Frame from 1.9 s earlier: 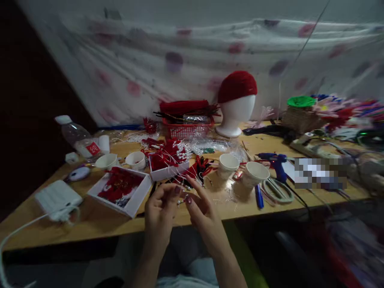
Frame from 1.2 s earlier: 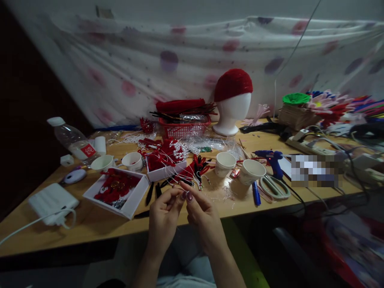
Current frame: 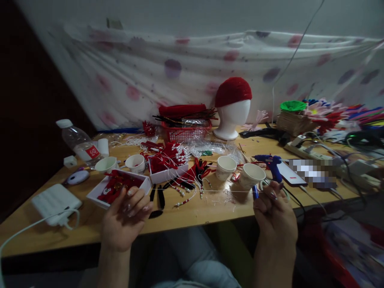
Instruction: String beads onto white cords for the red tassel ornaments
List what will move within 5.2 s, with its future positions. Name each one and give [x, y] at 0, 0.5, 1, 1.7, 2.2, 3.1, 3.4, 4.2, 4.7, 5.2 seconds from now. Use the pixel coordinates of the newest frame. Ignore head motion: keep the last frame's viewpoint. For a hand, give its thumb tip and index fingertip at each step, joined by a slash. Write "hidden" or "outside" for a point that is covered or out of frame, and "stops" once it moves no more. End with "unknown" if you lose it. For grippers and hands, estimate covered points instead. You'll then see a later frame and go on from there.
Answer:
thin white cord: [203, 190] [204, 191] [203, 196] [204, 190] [200, 195] [196, 200] [196, 199] [196, 200] [189, 204] [191, 206]
left hand: [130, 191]/[127, 197] [143, 198]/[144, 194] [139, 198]/[129, 207] [140, 196]/[140, 192] unknown
right hand: [268, 182]/[270, 185] [265, 182]/[261, 184] [283, 185]/[278, 190] [275, 184]/[282, 189] [265, 182]/[263, 181] [261, 186]/[272, 185] [265, 185]/[273, 186] [270, 188]/[267, 180] [268, 185]/[260, 177] [288, 188]/[269, 177]

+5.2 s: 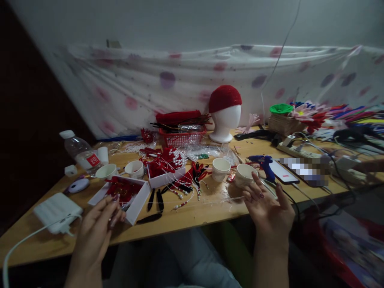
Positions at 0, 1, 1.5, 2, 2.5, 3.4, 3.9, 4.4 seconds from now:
thin white cord: [187, 205] [160, 148] [181, 149] [174, 145] [165, 147] [168, 143] [174, 142] [198, 149]
left hand: [128, 197]/[117, 207] [134, 122]/[127, 126] [186, 136]/[171, 144] [180, 127]/[165, 132] [171, 126]/[155, 131] [149, 117]/[133, 120] [134, 117]/[137, 119] [148, 133]/[146, 126]
right hand: [277, 184]/[260, 176] [281, 189]/[279, 190] [176, 144]/[176, 153] [174, 142]/[173, 158] [169, 147]/[182, 159] [189, 143]/[191, 150] [201, 144]/[191, 146] [204, 139]/[218, 144]

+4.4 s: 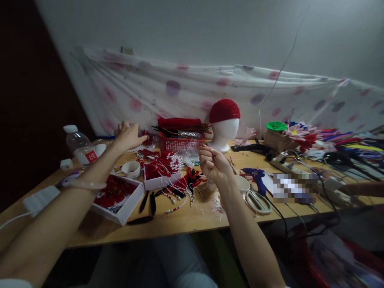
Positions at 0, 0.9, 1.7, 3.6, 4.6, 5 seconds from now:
thin white cord: [195, 156] [191, 175] [193, 186] [172, 171] [182, 180] [181, 182]
left hand: [149, 136]/[147, 129] [186, 182]/[187, 184] [192, 194]/[193, 198] [95, 190]/[91, 200] [134, 178]/[134, 181] [130, 184]/[130, 185]
right hand: [202, 147]/[214, 154] [198, 153]/[209, 162] [199, 150]/[209, 162] [229, 150]/[227, 142] [233, 182]/[228, 165] [232, 182]/[228, 168]

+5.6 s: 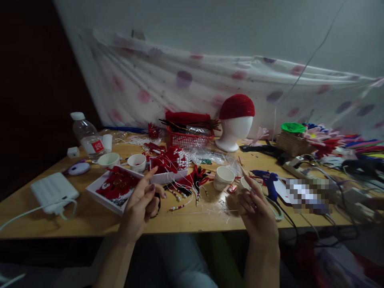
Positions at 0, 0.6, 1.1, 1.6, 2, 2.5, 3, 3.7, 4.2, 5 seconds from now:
thin white cord: [201, 188] [196, 191] [196, 191] [234, 218] [220, 213] [213, 212] [207, 217] [199, 219] stops
blue hot glue gun: [268, 178] [268, 178] [268, 178] [268, 178] [268, 178] [268, 178] [284, 175] [228, 219] stops
left hand: [160, 185]/[158, 171] [161, 187]/[155, 188] [146, 175]/[142, 179] [197, 217]/[201, 221] [199, 222]/[205, 224] [194, 208]/[197, 207] [196, 216]/[203, 220] [191, 218]/[198, 225] stops
right hand: [250, 190]/[246, 178] [235, 194]/[232, 177] [255, 199]/[253, 197] [277, 212]/[278, 213] [245, 218]/[239, 213] [267, 200]/[267, 201] [278, 176]/[280, 181] [224, 224]/[227, 216] [227, 225]/[227, 217] [227, 226]/[229, 218]

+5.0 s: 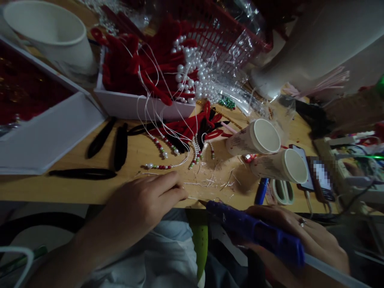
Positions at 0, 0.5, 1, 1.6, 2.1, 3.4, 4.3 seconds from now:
blue hot glue gun: [257, 232] [258, 232] [253, 229] [246, 225] [241, 227] hidden hidden

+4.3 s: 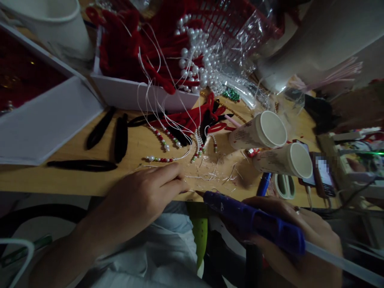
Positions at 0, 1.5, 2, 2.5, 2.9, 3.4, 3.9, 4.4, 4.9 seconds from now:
thin white cord: [191, 190] [195, 191] [189, 178] [184, 182] [194, 173] [185, 176] [189, 190] [204, 210] [227, 205]
blue hot glue gun: hidden hidden [370, 138] outside stops
left hand: [178, 185]/[186, 193] [177, 184]/[187, 190] [169, 160]/[166, 164] [183, 147]/[178, 153] [188, 159]/[189, 168] [174, 168]/[185, 183] [172, 178]/[176, 190] [194, 213]/[201, 221] [159, 190]/[154, 194]
right hand: [247, 229]/[249, 212] [320, 255]/[304, 227] [336, 125]/[315, 142] [314, 174]/[313, 187] [199, 179]/[200, 158] [186, 176]/[189, 185] [210, 194]/[198, 205] [222, 205]/[206, 234] [330, 215]/[282, 234]

